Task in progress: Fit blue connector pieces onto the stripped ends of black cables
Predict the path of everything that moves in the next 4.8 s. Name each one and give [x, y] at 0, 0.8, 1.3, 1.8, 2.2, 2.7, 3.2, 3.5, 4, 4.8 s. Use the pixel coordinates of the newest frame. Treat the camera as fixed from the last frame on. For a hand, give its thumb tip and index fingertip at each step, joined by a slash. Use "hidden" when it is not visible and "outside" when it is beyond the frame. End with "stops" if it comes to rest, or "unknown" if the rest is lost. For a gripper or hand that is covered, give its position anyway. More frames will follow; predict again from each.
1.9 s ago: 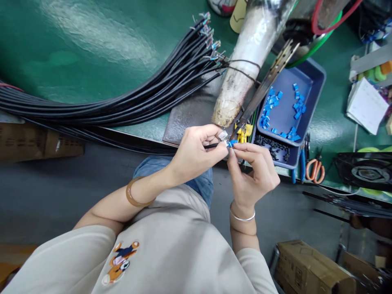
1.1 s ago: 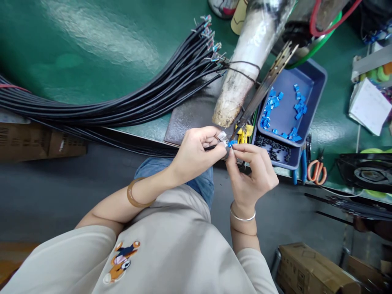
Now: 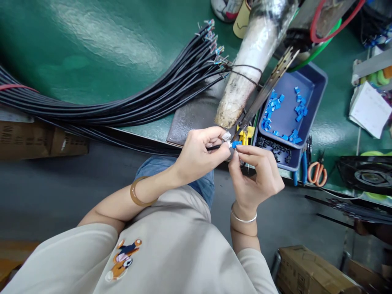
black cable with stripped end: [213, 148] [209, 152] [209, 150] [210, 152] [220, 179] [219, 162] [205, 160] [205, 159] [206, 156] [211, 146]
small blue connector: [236, 145] [234, 147] [233, 147] [235, 151] [233, 180] [233, 161] [231, 158] [233, 155] [230, 158] [232, 145]
left hand: [227, 146]/[224, 150] [226, 148]/[225, 153] [225, 147]/[224, 152] [224, 155]/[223, 148] [225, 180]/[216, 186] [219, 165]/[221, 163] [222, 162]/[216, 170] [222, 161]/[221, 166] [221, 159]/[223, 160] [226, 146]/[225, 151]
right hand: [234, 154]/[235, 159] [234, 153]/[235, 154] [232, 153]/[233, 154] [242, 155]/[243, 157] [319, 194]/[320, 189] [236, 158]/[237, 161] [237, 166]/[236, 155] [229, 166]/[226, 159] [264, 173]/[277, 167] [232, 154]/[235, 156]

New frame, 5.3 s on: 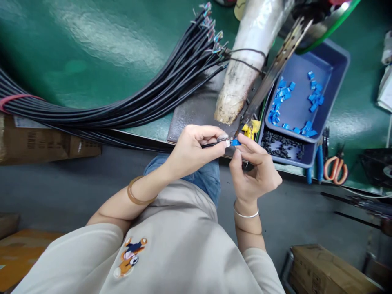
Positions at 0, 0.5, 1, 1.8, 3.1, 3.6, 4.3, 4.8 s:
black cable with stripped end: [211, 145] [210, 156] [208, 164] [208, 151] [210, 145] stops
small blue connector: [235, 143] [238, 152] [242, 157] [233, 147] [234, 142] [236, 141] [235, 140] [234, 144]
left hand: [228, 145]/[227, 150] [226, 160]/[224, 160] [225, 166]/[224, 170] [225, 149]/[220, 156] [228, 145]/[222, 151] [226, 145]/[221, 152] [224, 147]/[226, 145] [223, 147]/[224, 149]
right hand: [234, 152]/[236, 155] [247, 155]/[251, 157] [232, 165]/[231, 168] [232, 160]/[236, 163] [235, 155]/[239, 159] stops

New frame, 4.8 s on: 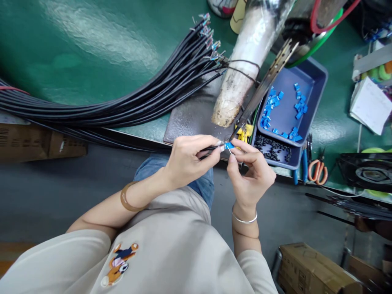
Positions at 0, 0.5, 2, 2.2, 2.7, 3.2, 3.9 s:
black cable with stripped end: [208, 149] [207, 147] [212, 143] stops
left hand: [219, 149]/[220, 151] [224, 148]/[218, 153] [226, 145]/[218, 152] [227, 143]/[216, 150] [227, 146]/[221, 154] [225, 143]/[218, 151] [227, 145]/[217, 152]

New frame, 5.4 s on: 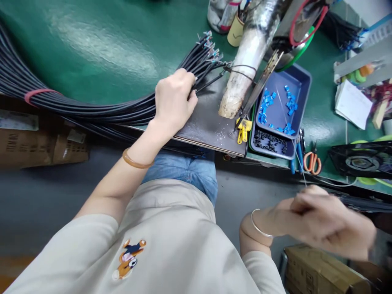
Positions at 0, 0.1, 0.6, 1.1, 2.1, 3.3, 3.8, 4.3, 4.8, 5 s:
thin silver solder wire: [302, 167] [286, 133] [280, 111] [274, 119] [257, 143] hidden hidden hidden hidden hidden
black cable with stripped end: [194, 82] [188, 57] [209, 151] [217, 143] [219, 178] [212, 138] [216, 143] [215, 147] stops
tiny black plastic piece: hidden hidden [267, 137] [238, 146] [266, 151] [248, 146] [245, 149] [237, 149] [240, 146] [231, 149]
left hand: [200, 89]/[194, 88] [194, 82]/[185, 83] [223, 159]/[219, 158] [231, 146]/[227, 152] [231, 174]/[220, 180] [224, 142]/[222, 135] [228, 147]/[221, 141] [229, 151]/[222, 146] [225, 154]/[224, 153] [227, 152]/[224, 155]
right hand: [325, 197]/[285, 187] [302, 165]/[285, 166] [265, 138]/[265, 139] [242, 147]/[240, 146] [264, 150]/[266, 149] [244, 150]/[248, 140] [247, 153]/[246, 147] [238, 152]/[237, 147] [238, 149]/[237, 146] [235, 150]/[234, 148]

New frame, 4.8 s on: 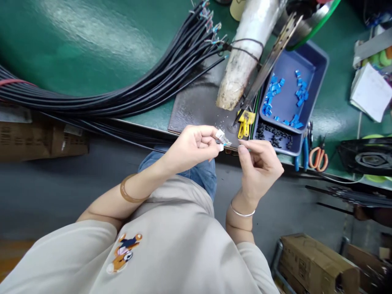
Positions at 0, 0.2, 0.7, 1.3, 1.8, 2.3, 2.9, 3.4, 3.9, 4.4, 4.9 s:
thin silver solder wire: hidden hidden hidden hidden hidden hidden hidden [255, 143] [309, 88] hidden hidden
black cable with stripped end: [213, 143] [214, 144] [215, 142] [215, 143] [211, 149] [212, 148] [213, 148] [211, 159] [207, 188] [199, 139] [217, 139]
tiny black plastic piece: [239, 143] [230, 146] [241, 142] [234, 142] [232, 145] [231, 146] [224, 148] [232, 158] hidden hidden hidden
left hand: [222, 151]/[221, 150] [225, 149]/[221, 152] [229, 145]/[223, 149] [230, 144]/[226, 148] [225, 152]/[224, 146] [229, 152]/[225, 150] [226, 152]/[218, 155] [228, 162]/[226, 165] [214, 200]/[207, 201] [217, 141]/[215, 140] [230, 145]/[225, 147]
right hand: [238, 146]/[236, 143] [234, 147]/[233, 144] [241, 145]/[241, 144] [235, 143]/[236, 141] [232, 148]/[233, 142] [245, 145]/[244, 143] [228, 150]/[226, 148] [242, 165]/[242, 163] [308, 104]/[314, 107] [291, 102]/[297, 104] [242, 147]/[243, 146]

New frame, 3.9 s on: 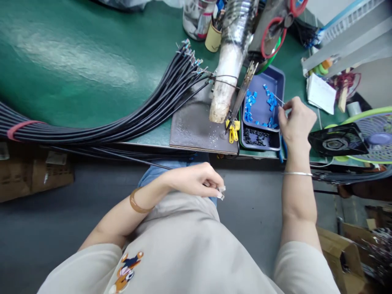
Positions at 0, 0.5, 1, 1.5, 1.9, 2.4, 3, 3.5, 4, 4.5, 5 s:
black cable with stripped end: [213, 189] [201, 149] [214, 147] [212, 143] [213, 138] [213, 136] [212, 136] [211, 138] [212, 139] [213, 137] [212, 141]
small blue connector: hidden hidden [236, 142] [227, 140] [228, 137] [227, 133] [225, 134] [233, 131] [228, 134] [229, 132] [226, 136]
left hand: [221, 199]/[215, 201] [216, 148]/[213, 148] [226, 150]/[222, 152] [226, 144]/[222, 149] [225, 139]/[221, 144] [224, 137]/[223, 141] [223, 138]/[221, 142] [222, 138]/[218, 145] [224, 137]/[220, 144] [223, 137]/[218, 143] [223, 140]/[220, 145]
right hand: [278, 109]/[282, 110] [265, 108]/[270, 109] [235, 150]/[236, 149] [230, 149]/[231, 151] [230, 146]/[231, 148] [229, 143]/[231, 146] [229, 142]/[231, 144] [235, 141]/[237, 143] [228, 144]/[229, 145] [226, 143]/[227, 145] [227, 145]/[230, 148]

